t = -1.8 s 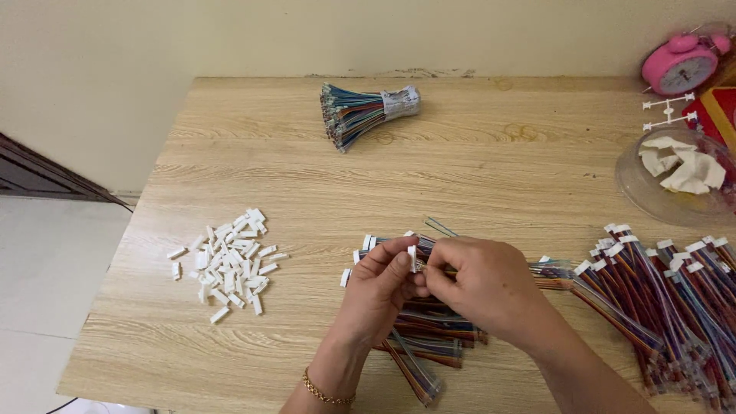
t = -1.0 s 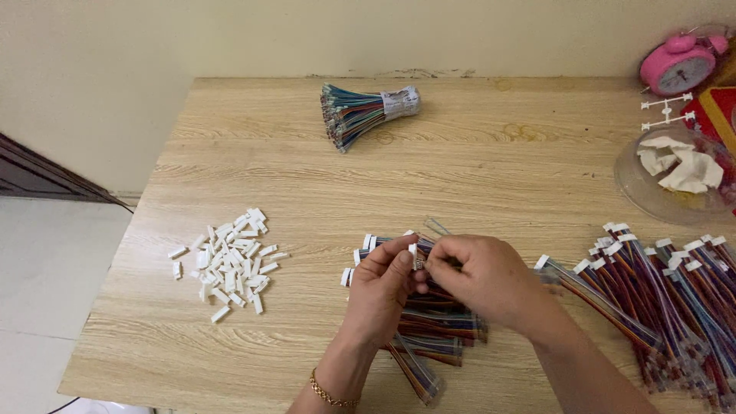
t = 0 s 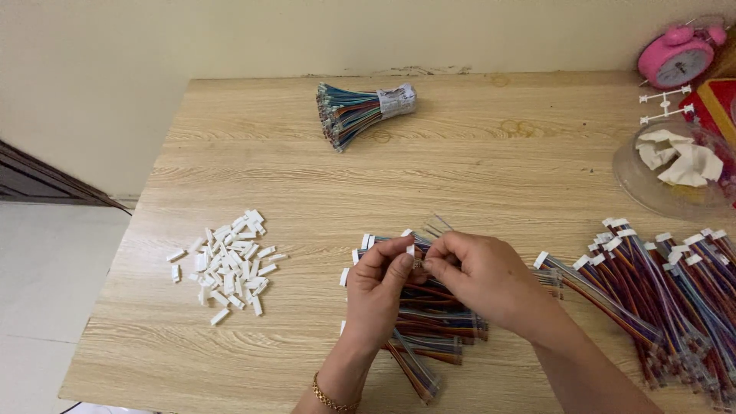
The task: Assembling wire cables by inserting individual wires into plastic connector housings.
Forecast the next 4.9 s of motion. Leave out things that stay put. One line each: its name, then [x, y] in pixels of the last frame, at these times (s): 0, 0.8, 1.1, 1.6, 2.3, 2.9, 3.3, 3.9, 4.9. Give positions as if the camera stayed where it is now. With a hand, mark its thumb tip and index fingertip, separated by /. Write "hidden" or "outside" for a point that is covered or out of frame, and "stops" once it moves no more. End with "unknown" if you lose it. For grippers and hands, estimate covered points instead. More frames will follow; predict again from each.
left hand: [407, 256]/[413, 242] [409, 258]/[414, 251] [409, 257]/[417, 254] [409, 258]/[415, 257] [409, 253]/[416, 250] [408, 253]/[414, 249] [407, 254]/[413, 252] [412, 253]/[417, 251] [405, 248]/[412, 247]

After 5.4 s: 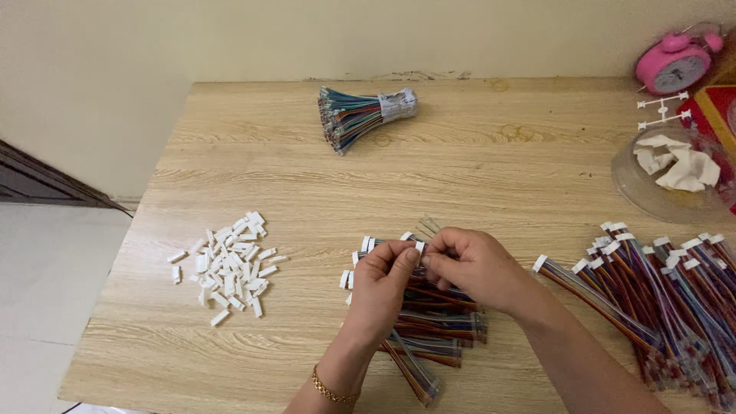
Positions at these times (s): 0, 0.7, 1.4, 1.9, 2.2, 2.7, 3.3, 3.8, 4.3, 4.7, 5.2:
white plastic connector housing: [420, 248] [421, 248] [418, 248] [422, 248] [404, 236] [402, 227] [403, 231] stops
multicolored wire cable: [460, 265] [461, 265] [462, 264] [461, 263] [467, 235] [471, 208] [479, 215] [479, 217] [483, 217] [490, 227] [483, 218]
left hand: [412, 251]/[419, 248] [415, 252]/[420, 249] [411, 249]/[418, 246] [415, 250]/[421, 248] [397, 236]/[406, 238] [396, 228]/[407, 227] [397, 233]/[406, 233] stops
right hand: [426, 256]/[428, 265] [426, 270]/[428, 276] [425, 266]/[432, 274] [425, 266]/[432, 273] [435, 260]/[444, 239] [428, 237]/[420, 242] [421, 247]/[411, 240] [424, 247]/[415, 243] [428, 249]/[418, 243] [427, 250]/[416, 243] [432, 249]/[422, 245]

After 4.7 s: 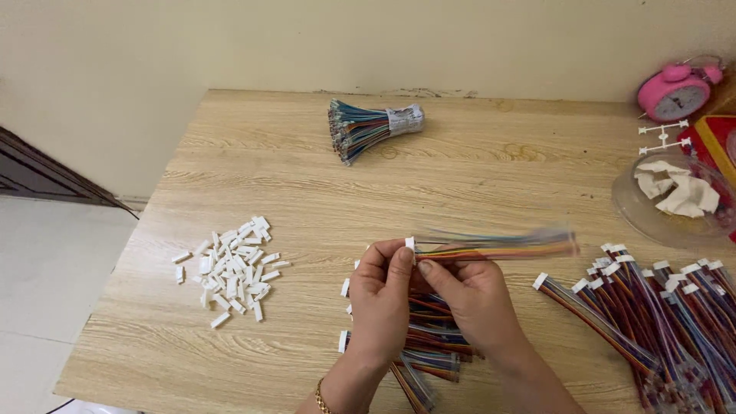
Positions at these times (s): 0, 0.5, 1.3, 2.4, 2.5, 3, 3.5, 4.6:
multicolored wire cable: [492, 246] [486, 237] [496, 245] [497, 240] [507, 254] [496, 241] [499, 244] [486, 233]
right hand: [428, 266]/[417, 258] [434, 266]/[423, 261] [429, 269]/[421, 263] [433, 268]/[422, 260] [428, 273]/[422, 265] [431, 272]/[426, 265] [440, 269]/[431, 264] [448, 265]/[440, 260]

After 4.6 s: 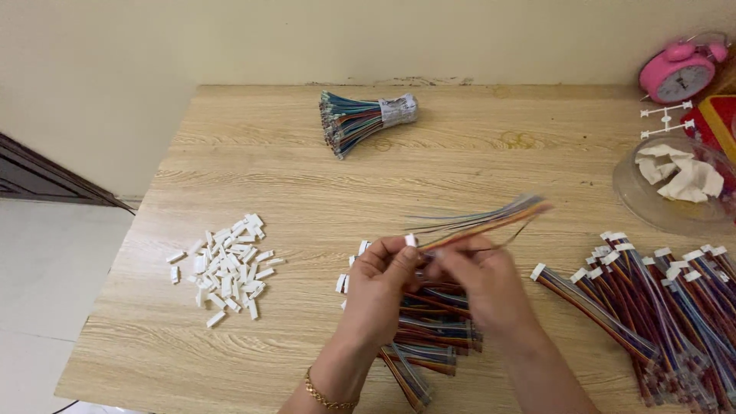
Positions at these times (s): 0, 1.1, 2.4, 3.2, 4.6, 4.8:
white plastic connector housing: [411, 241] [410, 243] [416, 242] [413, 241] [356, 229] [352, 228]
multicolored wire cable: [481, 223] [490, 224] [495, 224] [495, 231] [424, 231] [422, 232]
left hand: [410, 251]/[413, 248] [407, 250]/[411, 247] [414, 249]/[421, 244] [410, 249]/[414, 242] [359, 239]/[363, 231] [351, 237]/[356, 227]
right hand: [444, 256]/[436, 252] [434, 259]/[428, 250] [437, 258]/[428, 253] [437, 260]/[431, 257] [475, 224]/[475, 206] [471, 240]/[462, 233]

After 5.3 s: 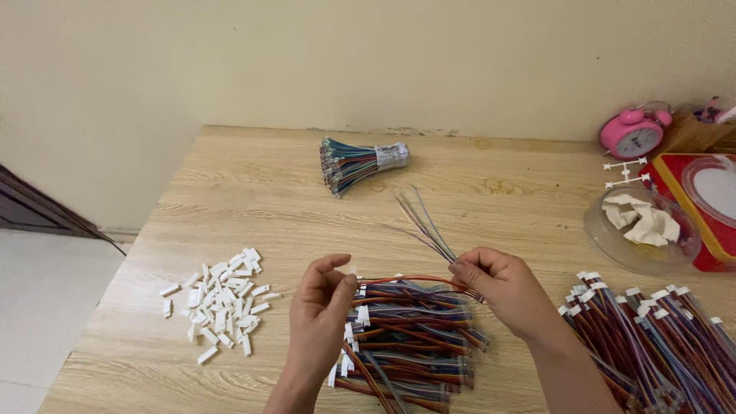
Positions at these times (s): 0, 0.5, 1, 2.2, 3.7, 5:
multicolored wire cable: [439, 262] [416, 264] [411, 261] [418, 258] [434, 279] [427, 282]
left hand: [352, 278]/[349, 258] [432, 284]/[422, 275] [422, 267]/[422, 267] [434, 268]/[432, 279] [391, 256]/[400, 255] [417, 274]/[420, 286]
right hand: [458, 265]/[452, 273] [434, 280]/[434, 285] [442, 284]/[442, 286] [446, 273]/[439, 277] [481, 294]/[474, 307] [428, 285]/[422, 284]

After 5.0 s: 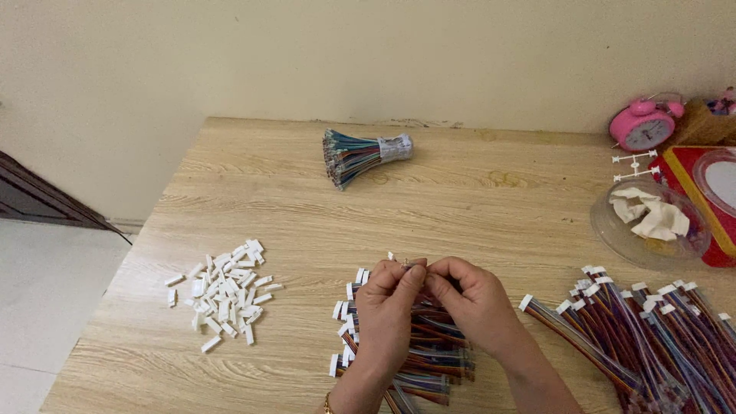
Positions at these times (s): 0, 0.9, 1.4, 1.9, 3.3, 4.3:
left hand: [418, 271]/[421, 283] [414, 270]/[421, 271] [420, 270]/[420, 267] [411, 266]/[412, 269] [405, 270]/[418, 274] [400, 267]/[416, 271]
right hand: [429, 282]/[423, 281] [437, 282]/[432, 289] [436, 284]/[430, 287] [435, 282]/[434, 287] [440, 290]/[437, 299] [428, 282]/[427, 287]

